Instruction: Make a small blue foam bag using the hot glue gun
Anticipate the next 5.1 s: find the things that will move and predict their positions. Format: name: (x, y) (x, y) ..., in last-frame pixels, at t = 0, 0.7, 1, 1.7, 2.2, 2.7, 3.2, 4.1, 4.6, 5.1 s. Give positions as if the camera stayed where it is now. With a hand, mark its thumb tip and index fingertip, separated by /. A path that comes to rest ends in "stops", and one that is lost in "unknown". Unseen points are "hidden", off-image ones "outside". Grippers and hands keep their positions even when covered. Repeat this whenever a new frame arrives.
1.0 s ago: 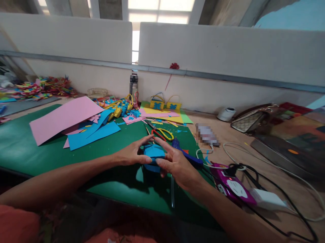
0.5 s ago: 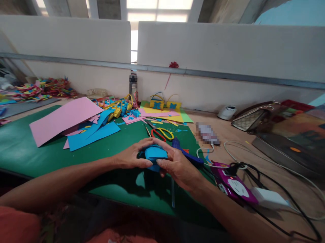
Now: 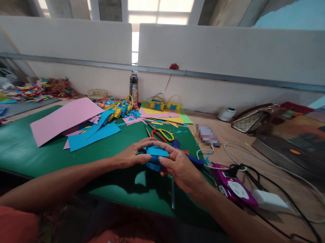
small blue foam bag: (156, 157) (153, 159) (154, 161) (154, 157) (149, 146) (148, 148) (154, 159) (154, 159) (155, 152) (158, 155)
left hand: (153, 158)/(160, 145) (152, 158)/(160, 146) (152, 164)/(160, 145) (152, 164)/(156, 140) (143, 147)/(148, 130) (133, 142)/(149, 130) (135, 174)/(154, 145) (142, 182)/(157, 145) (146, 171)/(158, 143) (150, 169)/(160, 147)
right hand: (156, 158)/(151, 142) (156, 159)/(150, 145) (155, 161)/(149, 145) (154, 161)/(149, 144) (168, 145)/(165, 134) (164, 151)/(166, 138) (168, 153)/(164, 144) (168, 154)/(161, 148) (167, 151)/(161, 147) (164, 151)/(163, 143)

